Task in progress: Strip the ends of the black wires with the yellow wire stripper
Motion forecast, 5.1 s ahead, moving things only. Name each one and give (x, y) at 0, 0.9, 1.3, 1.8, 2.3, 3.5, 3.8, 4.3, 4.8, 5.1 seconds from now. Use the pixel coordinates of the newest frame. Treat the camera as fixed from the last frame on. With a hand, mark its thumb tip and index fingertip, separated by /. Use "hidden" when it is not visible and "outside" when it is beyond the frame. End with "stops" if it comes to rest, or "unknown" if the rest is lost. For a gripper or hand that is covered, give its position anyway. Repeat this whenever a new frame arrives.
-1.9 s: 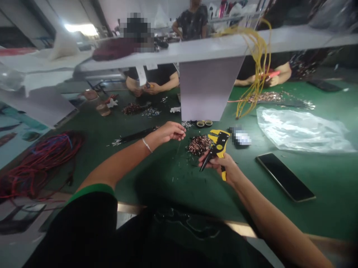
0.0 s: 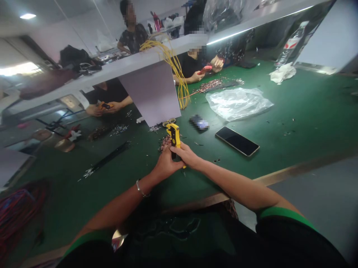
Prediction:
yellow and black wire stripper: (175, 140) (138, 170) (138, 170) (141, 170) (140, 170) (143, 167) (140, 169) (140, 165) (147, 155) (147, 152)
thin black wire: hidden (212, 154) (199, 155) (210, 157) (210, 157) (209, 155) (207, 156) (198, 153) stops
left hand: (184, 161)/(179, 145) (138, 182)/(142, 177) (139, 182)/(143, 177) (139, 182)/(146, 177) (127, 193)/(144, 181) (130, 188)/(147, 176) (127, 191)/(145, 178) (125, 191)/(146, 174) (138, 180)/(151, 166) (141, 176)/(153, 162)
right hand: (170, 148)/(169, 146) (205, 143)/(203, 143) (190, 143)/(192, 142) (203, 146)/(202, 146) (196, 149)/(196, 144) (194, 149)/(194, 144) (191, 149)/(193, 146) (173, 153)/(177, 151) (169, 152)/(170, 150) (169, 142)/(170, 143)

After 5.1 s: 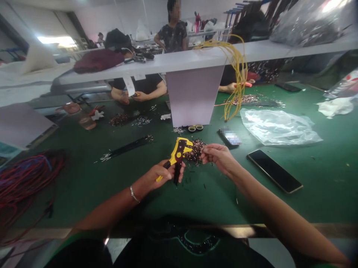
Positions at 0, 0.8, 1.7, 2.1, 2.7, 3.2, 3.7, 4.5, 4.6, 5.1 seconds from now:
yellow and black wire stripper: (178, 155) (177, 157) (177, 159) (176, 159) (176, 158) (178, 161) (180, 163) (179, 163) (181, 163) (178, 162)
left hand: (167, 178)/(182, 167) (168, 182)/(183, 168) (166, 184)/(184, 170) (166, 185)/(184, 171) (168, 182)/(180, 169) (173, 186)/(184, 173) (177, 185)/(182, 176) (180, 182)/(179, 178) (180, 182)/(180, 176) (180, 179)/(179, 174)
right hand: (203, 150)/(203, 151) (194, 149)/(194, 147) (196, 152)/(195, 152) (194, 150)/(195, 153) (192, 159)/(191, 162) (189, 162)/(187, 166) stops

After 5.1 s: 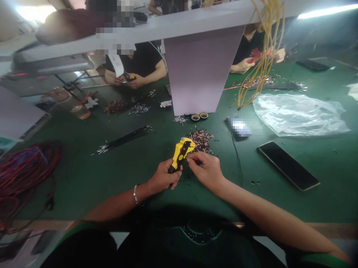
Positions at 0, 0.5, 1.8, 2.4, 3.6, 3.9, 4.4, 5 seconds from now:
yellow and black wire stripper: (180, 156) (173, 149) (170, 146) (170, 145) (173, 149) (173, 149) stops
thin black wire: (238, 157) (241, 165) (220, 170) (220, 172) (250, 141) (251, 145) (229, 156) (237, 156)
left hand: (182, 175)/(180, 170) (177, 169)/(179, 159) (169, 171)/(179, 158) (168, 170)/(178, 155) (169, 173)/(183, 160) stops
right hand: (191, 159)/(188, 163) (223, 147)/(221, 148) (206, 149)/(202, 141) (200, 154)/(195, 148) (216, 140)/(214, 141) (212, 144)/(210, 145) (202, 152)/(200, 156) (204, 148)/(200, 151)

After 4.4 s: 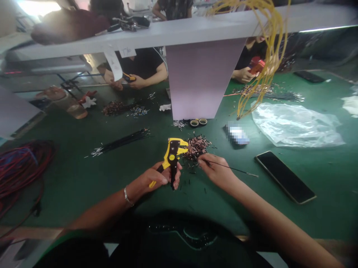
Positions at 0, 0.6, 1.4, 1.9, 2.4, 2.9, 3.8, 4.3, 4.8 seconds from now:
yellow and black wire stripper: (172, 157) (173, 157) (175, 161) (176, 163) (176, 165) (177, 165) (178, 167) (175, 163) (176, 160)
thin black wire: (228, 167) (236, 166) (257, 180) (255, 212) (251, 219) (256, 218) (245, 221) (251, 219) (260, 200)
left hand: (165, 184)/(181, 169) (167, 184)/(181, 169) (168, 189)/(183, 173) (171, 192)/(184, 175) (174, 192)/(184, 177) (173, 193)/(185, 175) (180, 188)/(182, 179) (180, 180)/(178, 177) (176, 185)/(182, 173)
right hand: (200, 160)/(198, 164) (203, 155)/(198, 158) (205, 162)/(200, 163) (199, 172)/(190, 170) (198, 174)/(189, 172) (203, 172)/(195, 172) (198, 176)/(192, 176) (198, 170)/(192, 172) (202, 165)/(196, 168)

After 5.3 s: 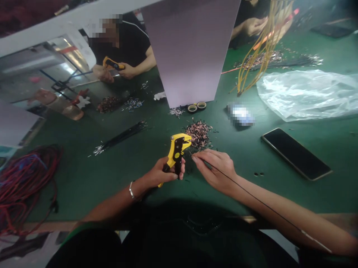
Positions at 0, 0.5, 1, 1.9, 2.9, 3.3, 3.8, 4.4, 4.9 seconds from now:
yellow and black wire stripper: (176, 154) (176, 153) (175, 149) (191, 143) (230, 129) (233, 142) (225, 142) (216, 151) (214, 154)
thin black wire: (259, 200) (257, 202) (254, 180) (205, 205) (181, 138) (187, 148) (187, 139) (189, 140) (191, 141)
left hand: (180, 178)/(184, 164) (181, 170)/(178, 167) (181, 168)/(186, 157) (196, 163)/(198, 148) (184, 132)/(189, 136) (189, 151)/(193, 150) (187, 139)/(191, 140) (184, 140)/(190, 142) (184, 140)/(191, 143)
right hand: (197, 158)/(192, 161) (197, 159)/(191, 163) (199, 154)/(192, 157) (189, 143)/(189, 146) (230, 125)/(224, 119) (224, 144)/(221, 136) (216, 157)/(209, 148) (212, 170)/(199, 159) (204, 172)/(198, 162)

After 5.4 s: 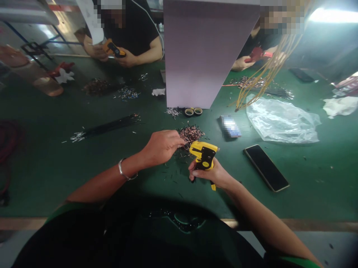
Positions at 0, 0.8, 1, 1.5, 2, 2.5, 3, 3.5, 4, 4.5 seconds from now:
yellow and black wire stripper: (205, 160) (206, 162) (206, 163) (205, 162) (207, 160) (215, 156) (204, 154) stops
thin black wire: (186, 144) (185, 144) (185, 145) (185, 144) (186, 145) (183, 141) (180, 140) (180, 140) (182, 140) (184, 140)
right hand: (191, 173)/(191, 169) (189, 173)/(195, 173) (189, 173)/(195, 174) (189, 171)/(196, 173) (189, 168)/(199, 171) (200, 168)/(201, 164) (197, 174)/(192, 157) (197, 173)/(189, 153) stops

